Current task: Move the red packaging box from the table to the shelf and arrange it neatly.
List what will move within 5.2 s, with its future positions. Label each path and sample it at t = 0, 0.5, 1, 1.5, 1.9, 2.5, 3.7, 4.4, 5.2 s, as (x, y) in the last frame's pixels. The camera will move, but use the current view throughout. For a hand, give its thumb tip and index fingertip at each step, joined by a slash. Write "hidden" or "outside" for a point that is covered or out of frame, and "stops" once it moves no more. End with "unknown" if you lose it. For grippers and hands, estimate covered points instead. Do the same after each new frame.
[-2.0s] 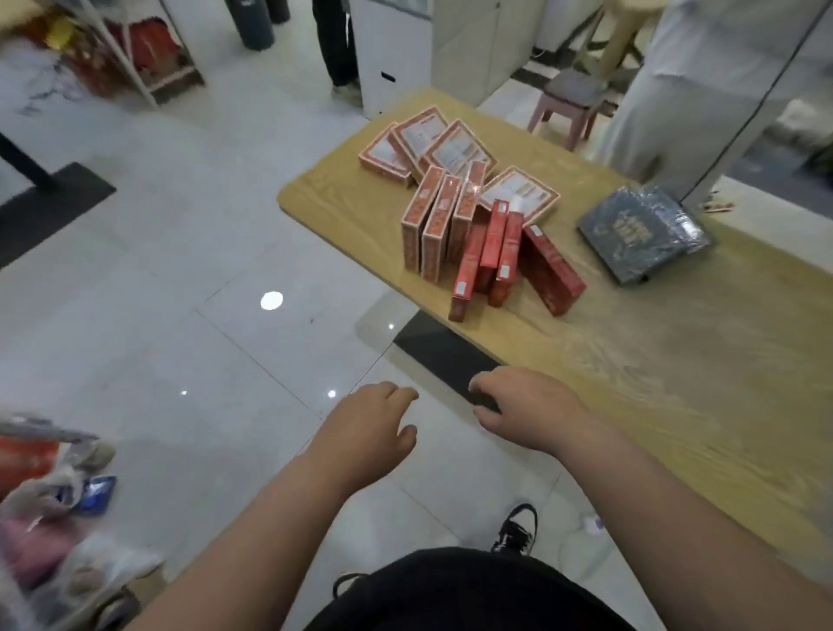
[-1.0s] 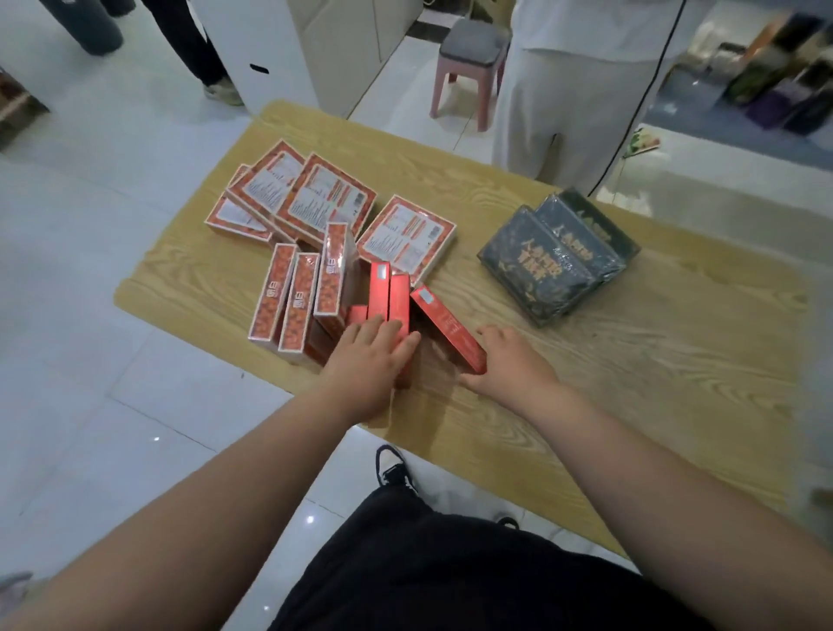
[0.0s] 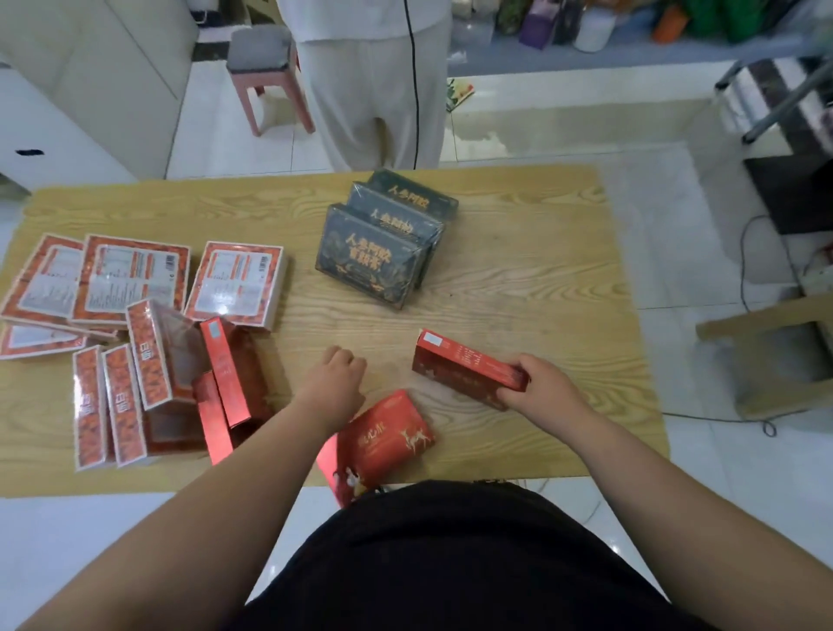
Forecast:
red box with gold deer: (469, 370) (496, 374) (507, 393) (357, 522) outside outside hidden hidden hidden
red box with gold deer: (375, 445) (380, 449) (393, 464) outside outside outside hidden hidden hidden
left hand: (358, 395)/(359, 363) (391, 465)/(330, 446) (363, 497)/(337, 477) outside outside outside unknown
right hand: (499, 395)/(497, 371) (527, 393)/(523, 371) (529, 362)/(520, 350) (350, 470)/(336, 465) outside outside unknown

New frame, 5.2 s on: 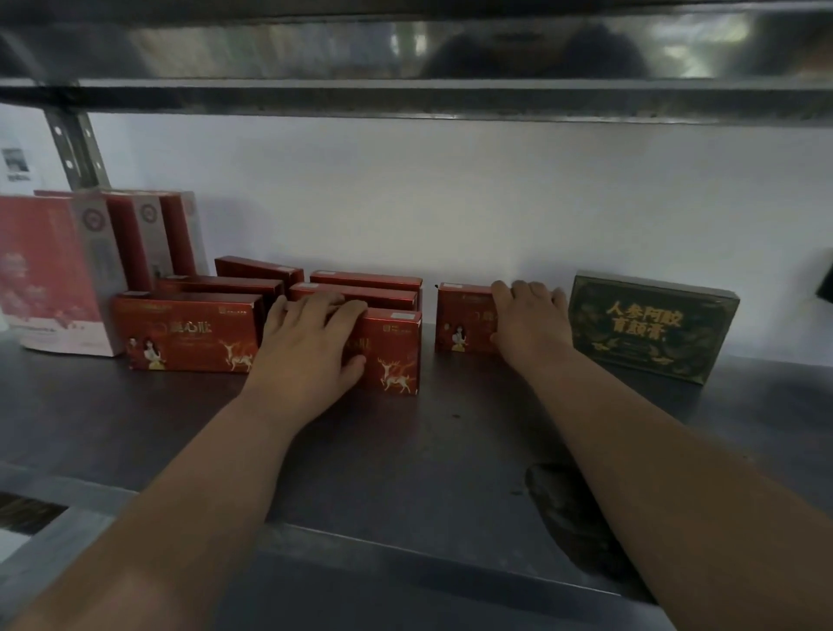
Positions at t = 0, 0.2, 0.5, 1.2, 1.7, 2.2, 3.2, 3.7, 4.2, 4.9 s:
red box with gold deer: (364, 350) (363, 348) (361, 349) (343, 344) stops
left hand: (360, 358)/(357, 299) (358, 358)/(354, 302) (357, 362)/(352, 301) (422, 448)/(424, 410) outside unknown
right hand: (496, 327)/(498, 288) (499, 326)/(499, 284) (497, 330)/(504, 276) (509, 443)/(510, 407) outside unknown

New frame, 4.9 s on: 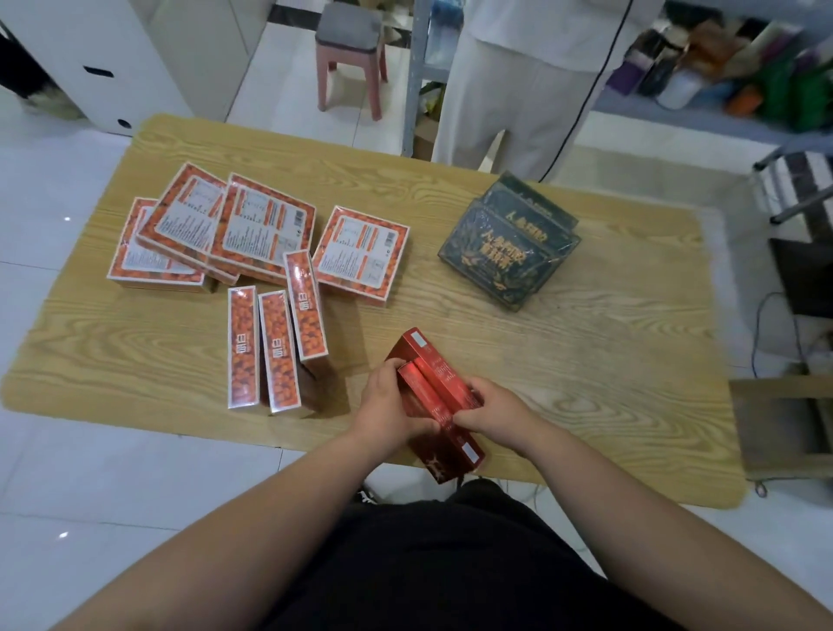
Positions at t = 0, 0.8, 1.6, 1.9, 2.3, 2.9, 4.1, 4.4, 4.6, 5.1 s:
red box with gold deer: (436, 427) (489, 453) outside outside outside hidden hidden hidden hidden hidden
red box with gold deer: (435, 371) (495, 387) (308, 624) outside outside hidden hidden hidden hidden hidden
left hand: (441, 428)/(401, 361) (462, 435)/(433, 439) outside outside outside unknown
right hand: (451, 421)/(449, 389) (539, 399)/(533, 392) (296, 585)/(277, 579) outside outside unknown

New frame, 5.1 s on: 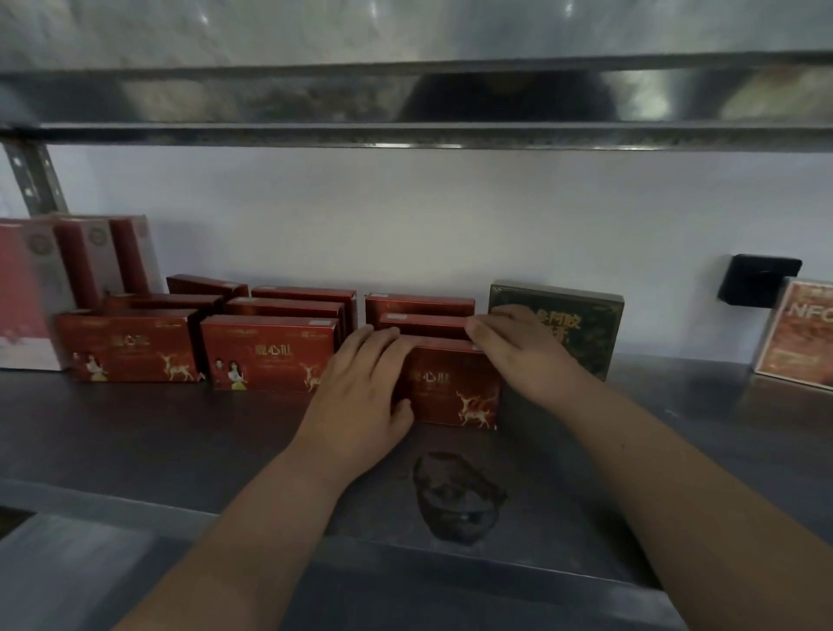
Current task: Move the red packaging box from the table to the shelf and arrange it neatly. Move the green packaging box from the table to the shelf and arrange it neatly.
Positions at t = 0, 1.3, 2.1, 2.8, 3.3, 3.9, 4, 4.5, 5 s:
red box with gold deer: (440, 384) (411, 370) stops
red box with gold deer: (436, 327) (417, 319) stops
left hand: (403, 401)/(411, 338) (407, 429)/(399, 424) outside unknown
right hand: (469, 319)/(458, 329) (512, 415)/(518, 398) outside unknown

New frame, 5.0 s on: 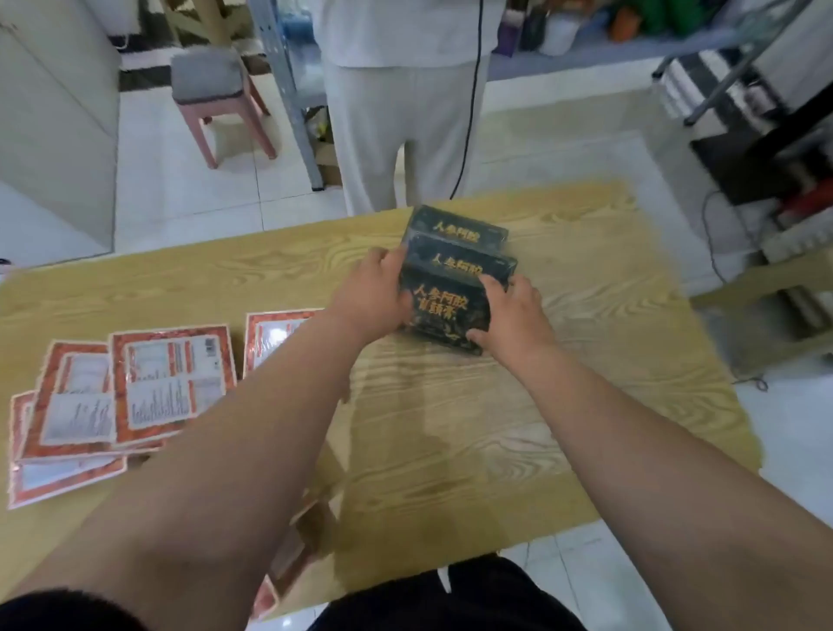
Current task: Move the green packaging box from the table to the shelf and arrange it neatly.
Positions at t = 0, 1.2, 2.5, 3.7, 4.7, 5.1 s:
green box with gold lettering: (445, 310) (565, 384) outside hidden hidden hidden
green box with gold lettering: (458, 264) (457, 367) outside hidden hidden hidden
left hand: (406, 290)/(402, 244) (445, 416)/(423, 389) outside unknown
right hand: (471, 328)/(488, 272) (599, 412)/(604, 366) outside unknown

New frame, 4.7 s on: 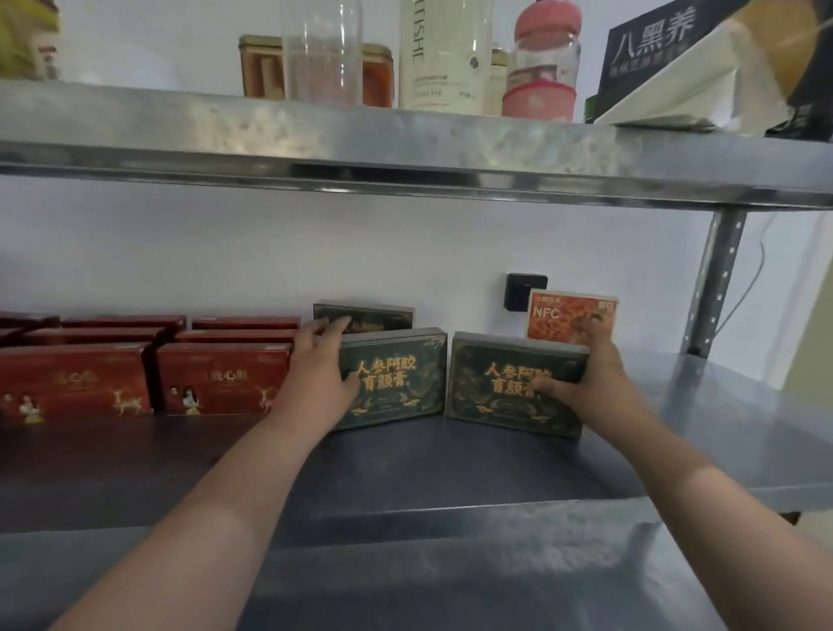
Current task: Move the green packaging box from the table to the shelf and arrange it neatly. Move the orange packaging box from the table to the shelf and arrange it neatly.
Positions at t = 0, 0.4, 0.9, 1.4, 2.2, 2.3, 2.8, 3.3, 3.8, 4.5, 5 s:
green box with gold lettering: (517, 384) (500, 357) (478, 341) (479, 342) (481, 357) (481, 357) hidden hidden hidden hidden hidden
green box with gold lettering: (381, 380) (392, 362) (386, 356) (385, 356) (370, 370) (370, 370) hidden hidden hidden hidden hidden
left hand: (359, 372)/(346, 316) (383, 372)/(384, 317) (367, 375)/(369, 321) (376, 368)/(370, 324) (481, 518)/(479, 456) (496, 585)/(497, 506) outside unknown
right hand: (531, 381)/(569, 332) (497, 380)/(505, 320) (479, 357)/(482, 304) (475, 367)/(476, 316) (541, 521)/(535, 469) (559, 627)/(555, 528) outside unknown

